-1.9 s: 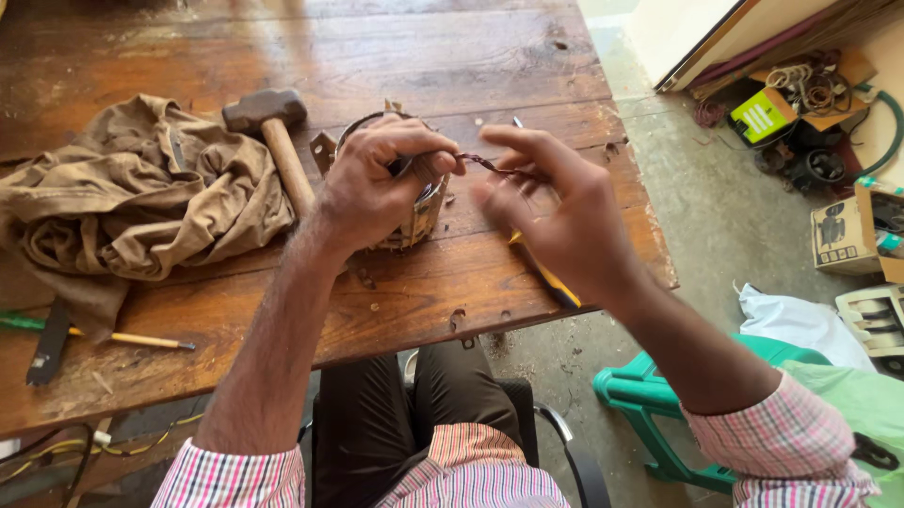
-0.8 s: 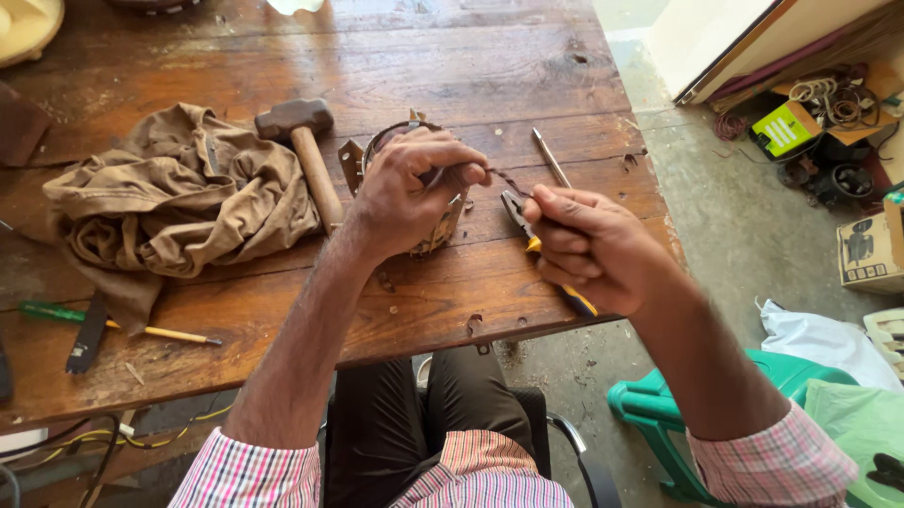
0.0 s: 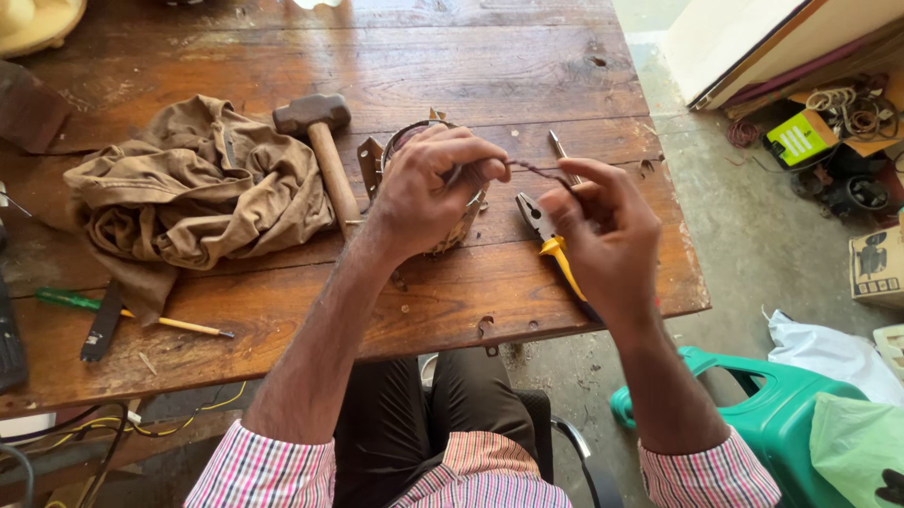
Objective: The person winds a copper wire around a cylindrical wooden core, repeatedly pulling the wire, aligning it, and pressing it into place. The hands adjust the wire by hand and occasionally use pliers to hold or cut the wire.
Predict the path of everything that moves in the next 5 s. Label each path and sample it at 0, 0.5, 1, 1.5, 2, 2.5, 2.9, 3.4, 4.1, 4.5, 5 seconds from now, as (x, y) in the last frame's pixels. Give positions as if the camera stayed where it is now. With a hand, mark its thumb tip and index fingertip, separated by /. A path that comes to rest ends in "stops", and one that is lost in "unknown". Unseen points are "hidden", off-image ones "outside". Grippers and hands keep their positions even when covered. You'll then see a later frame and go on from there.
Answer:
twisted copper wire: (537, 169) (533, 175) (344, 175) (335, 140) (323, 93) stops
left hand: (494, 170)/(499, 172) (495, 165)/(502, 168) (316, 141)/(331, 162) (455, 156)/(443, 134) (482, 216)/(448, 156) (468, 169)/(453, 171) (450, 155)/(437, 173) (469, 150)/(440, 172) (453, 139)/(444, 142) (465, 139)/(439, 159) (463, 144)/(448, 151)
right hand: (555, 192)/(556, 176) (573, 185)/(545, 200) (562, 227)/(569, 214) (555, 231)/(562, 223) stops

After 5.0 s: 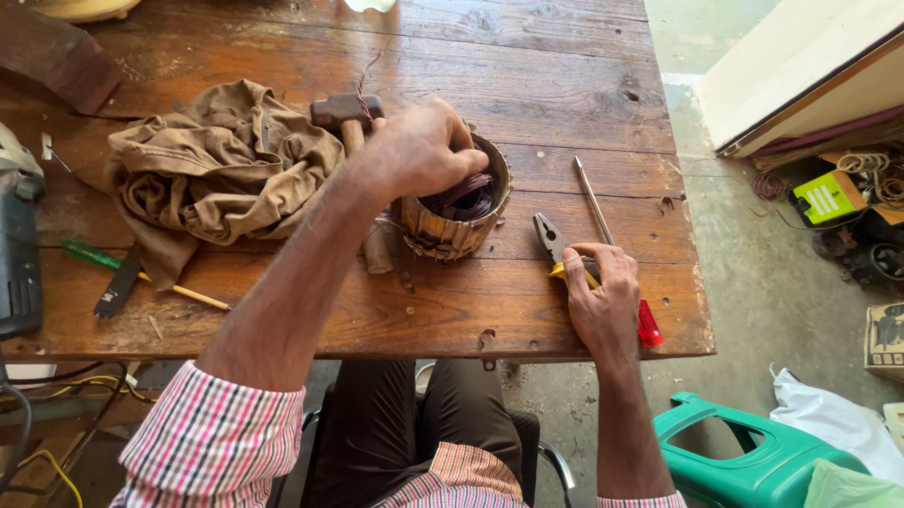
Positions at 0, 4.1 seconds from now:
twisted copper wire: (360, 96) (380, 115)
left hand: (487, 158)/(472, 163) (374, 158)/(383, 160)
right hand: (567, 252)/(576, 248) (805, 372)/(815, 354)

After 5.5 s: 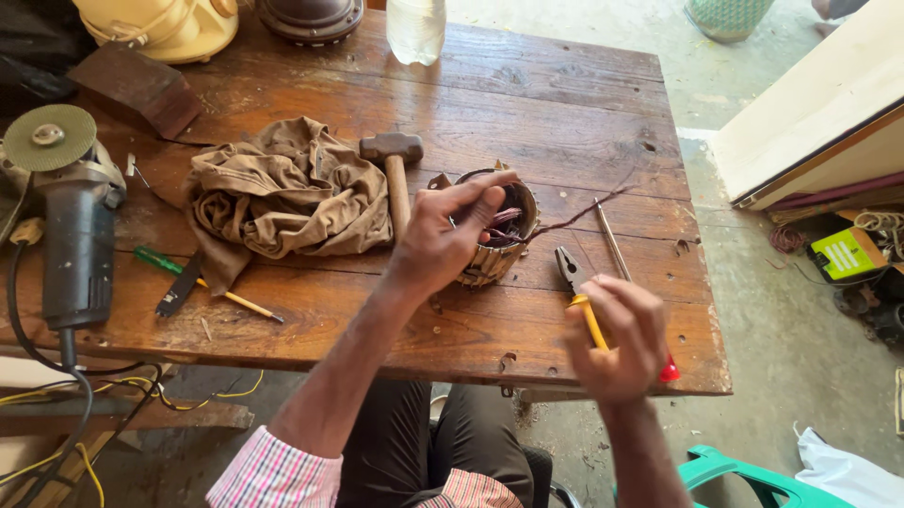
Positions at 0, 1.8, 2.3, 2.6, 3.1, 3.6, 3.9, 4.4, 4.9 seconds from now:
twisted copper wire: (572, 219) (582, 273) (578, 271) (584, 266) (534, 266) (576, 258) (574, 252) (566, 251) (578, 250)
left hand: (499, 194)/(513, 181) (519, 265)/(514, 259) (515, 263)/(512, 260) (511, 260)/(505, 263) (520, 255)/(511, 262) (520, 252)/(513, 264) (519, 244)/(509, 258) (519, 244)/(508, 265) (532, 246)/(516, 261)

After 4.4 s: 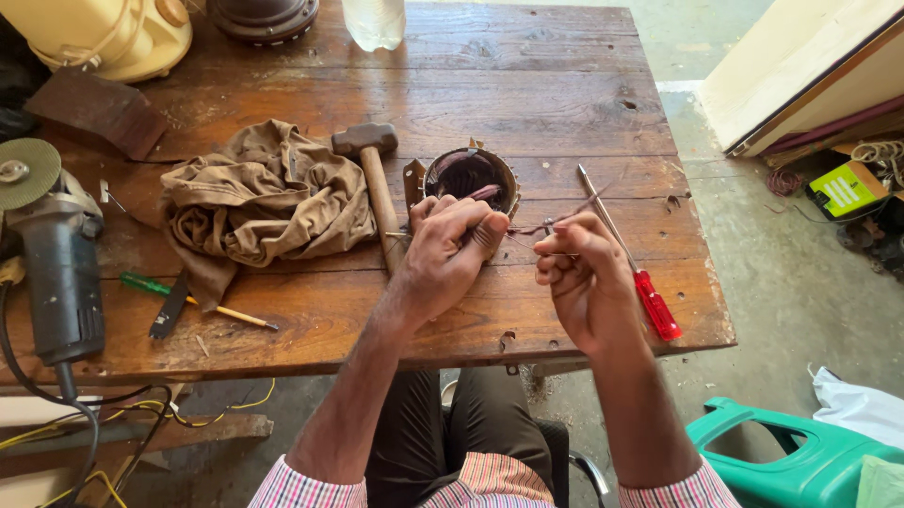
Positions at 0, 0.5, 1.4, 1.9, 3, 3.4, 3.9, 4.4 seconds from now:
twisted copper wire: (554, 223) (564, 221) (535, 229) (546, 168) (553, 218) (556, 239) (581, 257) (563, 231)
left hand: (504, 222)/(497, 244) (517, 221)/(504, 239) (490, 223)/(506, 204) (484, 214)/(488, 198) (508, 232)/(529, 220) (516, 215)/(529, 203) (494, 237)/(556, 238) (493, 228)/(550, 223)
right hand: (582, 228)/(568, 230) (583, 246)/(667, 236) (525, 271)/(527, 246) (564, 264)/(553, 258) (590, 261)/(581, 244) (598, 268)/(560, 267) (634, 246)/(620, 247) (583, 235)/(576, 216)

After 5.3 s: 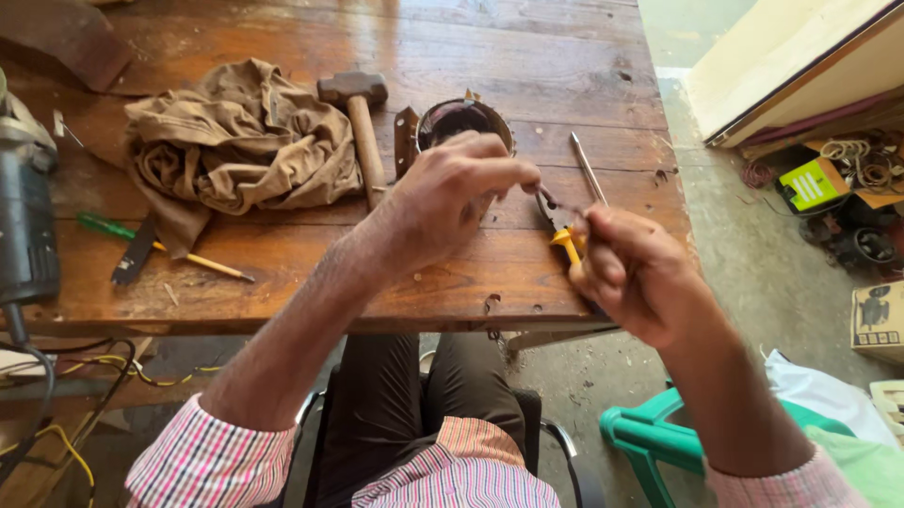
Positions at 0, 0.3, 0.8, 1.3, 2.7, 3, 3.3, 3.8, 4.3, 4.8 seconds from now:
twisted copper wire: (557, 203) (376, 138) (325, 115) stops
left hand: (502, 177)/(531, 180) (339, 104)/(351, 108) (454, 136)/(452, 130) (486, 156)/(483, 148) (478, 179)/(489, 155) (481, 156)/(467, 157) (477, 148)/(484, 143) (528, 176)/(486, 159) (511, 178)/(486, 171) (502, 157)/(481, 161)
right hand: (616, 198)/(588, 202) (630, 213)/(606, 208) (599, 241)/(598, 238) (595, 243)/(597, 244) stops

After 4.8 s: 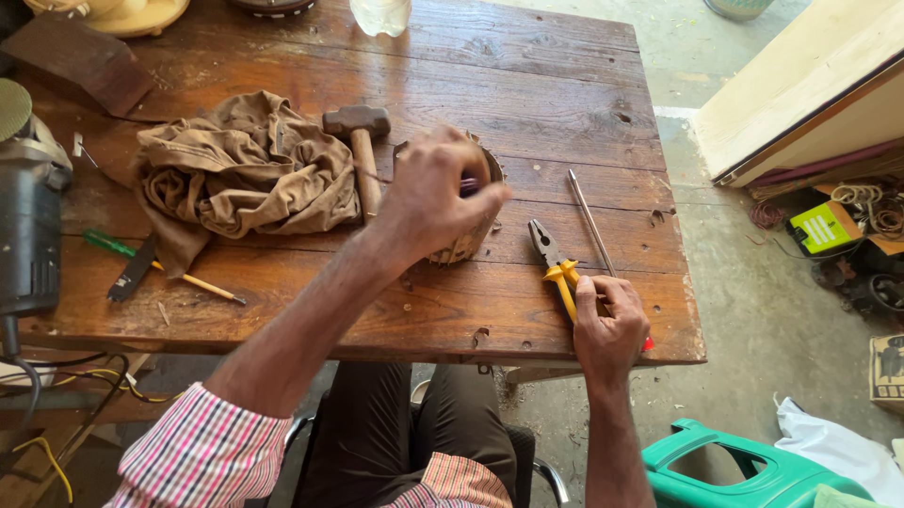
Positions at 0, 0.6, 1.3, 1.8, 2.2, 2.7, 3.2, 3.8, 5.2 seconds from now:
brown cloth rag: (244, 171) (244, 171) (244, 171) (244, 171) (248, 167) (278, 289) (233, 355) (284, 218) (291, 210)
left hand: (498, 192)/(477, 194) (468, 197)/(462, 197) (475, 215)/(469, 193) (524, 367)/(506, 312) (247, 159)/(244, 135) (237, 272)/(271, 247) (244, 345)/(179, 330) (340, 483)/(310, 468) (512, 245)/(482, 186)
right hand: (587, 278)/(588, 279) (589, 279)/(590, 281) (589, 280)/(590, 281) (501, 362)/(483, 319) (414, 470)/(387, 453) (269, 307)/(308, 227) (258, 369)/(262, 283) (348, 322)/(339, 293) (502, 316)/(507, 296)

